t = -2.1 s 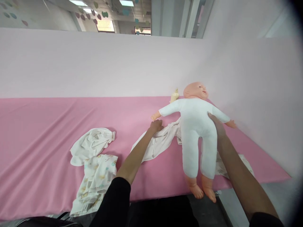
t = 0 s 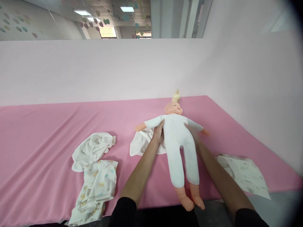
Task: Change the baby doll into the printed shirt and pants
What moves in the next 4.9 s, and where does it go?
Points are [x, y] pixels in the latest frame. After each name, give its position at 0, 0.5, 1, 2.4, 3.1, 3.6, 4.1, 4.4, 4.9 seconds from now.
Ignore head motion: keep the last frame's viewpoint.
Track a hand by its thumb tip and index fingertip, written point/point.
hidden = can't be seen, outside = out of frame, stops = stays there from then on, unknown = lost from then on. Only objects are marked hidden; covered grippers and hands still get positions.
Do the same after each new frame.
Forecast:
white printed button-up baby shirt: [148, 142] [148, 142] [152, 143] [150, 140] [143, 137] [147, 130] [150, 132] [151, 129] [152, 128]
left hand: [164, 120]/[166, 120] [162, 126]/[159, 126] [152, 126]/[152, 126] [150, 125]/[148, 123] [153, 136]/[156, 131] [155, 137]/[152, 129] [133, 136]/[135, 136] [125, 124]/[126, 123] [157, 138]/[153, 144]

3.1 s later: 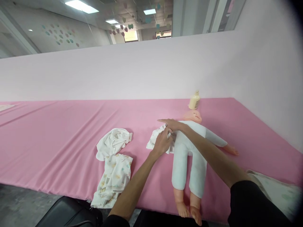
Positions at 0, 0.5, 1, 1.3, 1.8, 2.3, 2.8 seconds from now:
white printed button-up baby shirt: [159, 137] [162, 131] [165, 133] [166, 130] [167, 129] [168, 129] [171, 130]
left hand: [169, 138]/[172, 133] [170, 138]/[168, 129] [148, 135]/[150, 135] [141, 122]/[142, 121] [173, 140]/[167, 145] [170, 142]/[169, 145] [180, 141]/[175, 147]
right hand: [167, 127]/[159, 123] [173, 122]/[169, 121] [174, 122]/[169, 121] [176, 121]/[170, 121] [179, 121]/[175, 121] [178, 121]/[176, 121] [181, 121]/[177, 120]

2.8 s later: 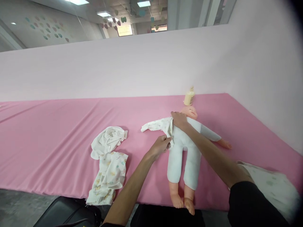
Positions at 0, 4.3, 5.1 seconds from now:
white printed button-up baby shirt: [165, 126] [169, 126] [193, 128]
left hand: [173, 137]/[169, 143] [217, 122]/[210, 121] [204, 128]/[200, 123]

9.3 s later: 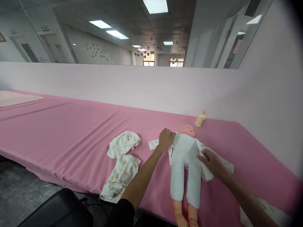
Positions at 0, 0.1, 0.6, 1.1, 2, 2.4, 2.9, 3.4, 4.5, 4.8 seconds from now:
white printed button-up baby shirt: [198, 153] [197, 152] [195, 152] [195, 152] [193, 148] [190, 149] [187, 146] [186, 146] [185, 145] [187, 144]
left hand: [173, 135]/[171, 139] [176, 138]/[172, 141] [176, 139]/[176, 138] [177, 135]/[178, 136] [182, 134]/[183, 138] [185, 136]/[187, 138] [185, 134]/[186, 140] [184, 135]/[186, 138] [184, 134]/[182, 137] [185, 140]/[181, 141]
right hand: [198, 156]/[204, 161] [195, 154]/[205, 160] [193, 138]/[198, 141] [196, 136]/[197, 139] [192, 133]/[194, 140] [188, 134]/[189, 140] [187, 138]/[183, 136] [187, 140]/[182, 135] [187, 140]/[183, 135] [189, 141]/[189, 139]

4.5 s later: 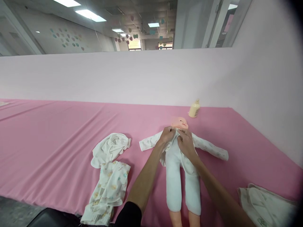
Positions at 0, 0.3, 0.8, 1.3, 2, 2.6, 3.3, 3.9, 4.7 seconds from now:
left hand: [176, 130]/[174, 133] [177, 137]/[174, 139] [169, 139]/[171, 138] [177, 139]/[179, 142] [181, 140]/[182, 145] [182, 139]/[179, 147] [181, 138]/[177, 144] [181, 138]/[180, 144] [179, 142]/[180, 146]
right hand: [181, 137]/[176, 131] [182, 138]/[182, 135] [186, 142]/[184, 143] [191, 140]/[190, 143] [186, 143]/[181, 143] [185, 149]/[181, 138] [184, 151]/[180, 137] [186, 150]/[180, 137] [186, 152]/[185, 140]

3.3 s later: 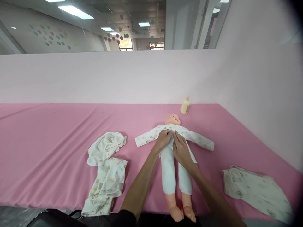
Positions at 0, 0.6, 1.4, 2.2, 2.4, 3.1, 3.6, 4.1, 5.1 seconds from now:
left hand: [173, 132]/[169, 137] [173, 132]/[172, 137] [172, 136]/[172, 139] [160, 137]/[163, 135] [162, 139]/[165, 136] [165, 140]/[166, 141] [165, 140]/[168, 139] [170, 144]/[173, 142] [172, 142]/[174, 144]
right hand: [176, 143]/[172, 131] [177, 142]/[172, 131] [178, 144]/[176, 133] [180, 143]/[178, 146] [180, 142]/[180, 147] [180, 142]/[182, 148] [182, 143]/[186, 149] [176, 142]/[178, 148] [177, 142]/[174, 140]

